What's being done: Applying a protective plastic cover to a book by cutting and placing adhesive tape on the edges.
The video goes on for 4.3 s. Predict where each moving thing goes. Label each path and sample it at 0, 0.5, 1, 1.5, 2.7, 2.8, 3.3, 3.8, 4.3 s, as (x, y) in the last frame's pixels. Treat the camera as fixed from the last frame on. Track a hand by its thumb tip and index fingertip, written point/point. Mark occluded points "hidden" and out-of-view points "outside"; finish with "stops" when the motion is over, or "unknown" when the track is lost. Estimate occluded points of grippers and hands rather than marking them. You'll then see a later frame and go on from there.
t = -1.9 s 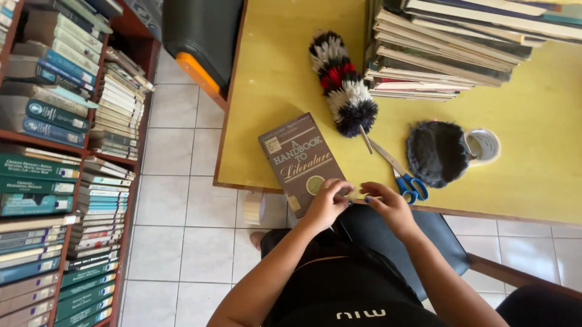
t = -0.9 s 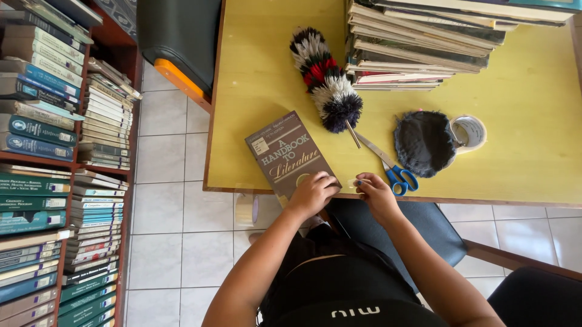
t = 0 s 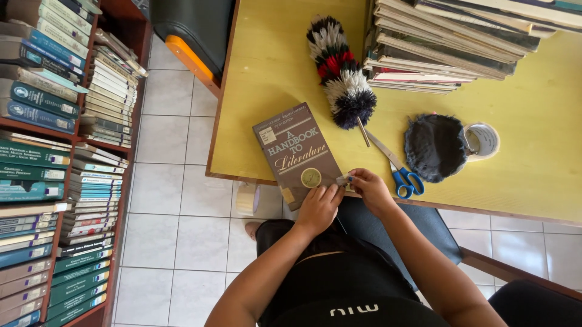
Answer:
left hand: (334, 199)/(344, 189) (333, 201)/(344, 189) (333, 203)/(345, 190) (339, 214)/(342, 195) (329, 192)/(335, 183) (330, 193)/(335, 182) (329, 193)/(340, 187) (334, 194)/(338, 192) (331, 196)/(334, 197)

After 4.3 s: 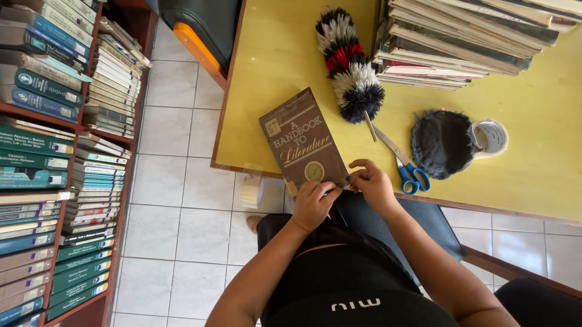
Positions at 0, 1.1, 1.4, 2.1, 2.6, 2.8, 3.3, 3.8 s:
brown literature handbook: (304, 144) (303, 144) (304, 147) (305, 149) (307, 148) (311, 151) (310, 155) (312, 157)
black, white and red duster: (349, 68) (349, 68) (349, 68) (349, 68) (349, 68) (351, 64) (316, 140) (345, 139)
left hand: (336, 189)/(339, 190) (343, 178)/(336, 191) (337, 181)/(333, 188) (286, 186)/(285, 186) (303, 187)/(297, 188) (314, 188)/(306, 189) (320, 191)/(312, 192) (317, 199)/(312, 191)
right hand: (352, 181)/(350, 166) (348, 180)/(345, 167) (352, 182)/(349, 170) (355, 189)/(348, 165) (368, 141)/(375, 122) (366, 120)/(374, 112) (370, 178)/(372, 177) (403, 178)/(404, 176)

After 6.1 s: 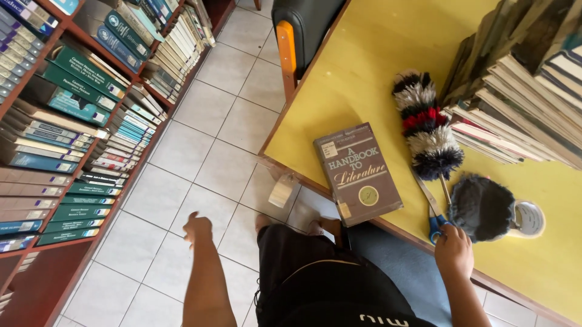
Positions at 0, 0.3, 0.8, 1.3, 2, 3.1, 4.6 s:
blue-handled scissors: (435, 211) (434, 212) (428, 221) (407, 252) (299, 206) (355, 206) (415, 199)
clear tape piece: hidden hidden hidden hidden (260, 174) (255, 190) (320, 160)
left hand: (208, 225)/(205, 217) (255, 173)/(252, 161) (259, 166)/(259, 154) (254, 169)/(255, 166) (255, 177)/(251, 167) (251, 191)/(251, 187) (316, 161)/(314, 163)
right hand: (443, 235)/(443, 225) (448, 249)/(453, 230) (441, 247)/(442, 238) (414, 278)/(411, 268) (321, 214)/(321, 218) (373, 214)/(368, 211) (327, 157)/(331, 154)

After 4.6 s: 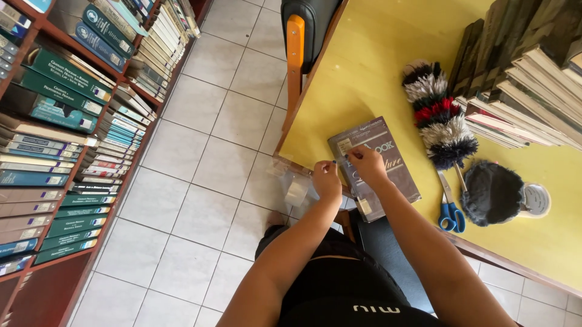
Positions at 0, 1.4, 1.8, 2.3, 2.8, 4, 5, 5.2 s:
blue-handled scissors: (448, 203) (448, 203) (448, 203) (448, 203) (448, 203) (382, 208) (327, 179) (332, 186)
left hand: (335, 162)/(332, 164) (338, 169)/(336, 164) (350, 176)/(336, 163) (351, 177)/(341, 164) (298, 184)/(304, 190) (279, 174)/(280, 173) (281, 171)/(280, 171) (281, 180)/(279, 180)
right hand: (347, 158)/(349, 155) (350, 160)/(357, 152) (349, 154)/(354, 154) (345, 161)/(358, 155) (435, 189)/(430, 185) (396, 212)/(388, 218) (336, 184)/(340, 185) (345, 192)/(344, 190)

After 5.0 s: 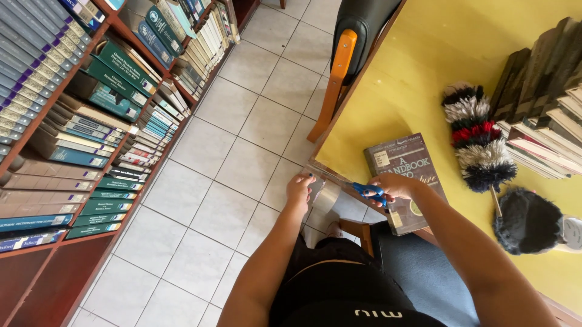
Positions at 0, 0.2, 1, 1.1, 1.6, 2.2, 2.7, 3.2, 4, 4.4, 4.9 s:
brown literature handbook: (406, 183) (406, 183) (406, 183) (406, 183) (406, 183) (396, 204) (390, 211) (396, 208) stops
blue-handled scissors: (358, 188) (362, 196) (476, 217) (476, 214) (479, 219) stops
clear tape piece: (316, 181) (314, 185) (379, 182) (395, 189) (444, 196) (445, 175) (429, 174) (407, 169) (396, 161) (391, 158) (387, 156)
left hand: (311, 176)/(310, 177) (310, 185)/(308, 185) (380, 193)/(380, 188) (392, 197)/(394, 193) (411, 192)/(409, 178) (357, 183)/(351, 182) (340, 185)/(339, 195) (350, 193)/(347, 188) (399, 161)/(391, 160) (387, 156)/(387, 156) (385, 152)/(373, 142)
right hand: (365, 194)/(368, 196) (373, 203)/(372, 201) (474, 241)/(484, 232) (469, 234)/(476, 224) (448, 205)/(445, 194) (427, 205)/(447, 179) (421, 186)/(431, 172) (410, 167)/(408, 161) (402, 168)/(393, 158) (398, 156)/(393, 141) (390, 155)/(388, 150)

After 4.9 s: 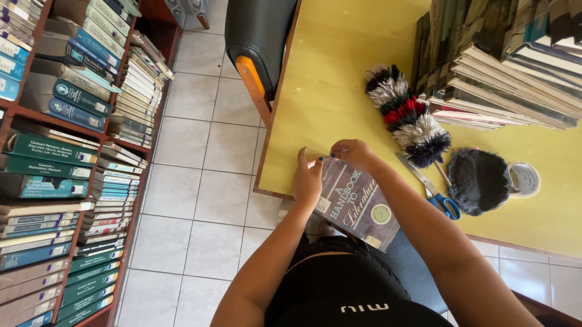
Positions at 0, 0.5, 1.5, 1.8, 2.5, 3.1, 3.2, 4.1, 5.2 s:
left hand: (321, 159)/(309, 151) (329, 165)/(326, 165) (327, 167)/(323, 167) (327, 167)/(323, 168) (328, 165)/(323, 167) (330, 167)/(324, 168) (330, 166)/(324, 168) (323, 167)/(323, 164) (316, 174)/(322, 169)
right hand: (334, 155)/(330, 150) (338, 161)/(333, 159) (336, 158)/(337, 153) (337, 159)/(340, 155) (336, 159)/(340, 156) (337, 161)/(352, 157) (337, 159)/(348, 156) (333, 160)/(343, 160) (327, 173)/(342, 160)

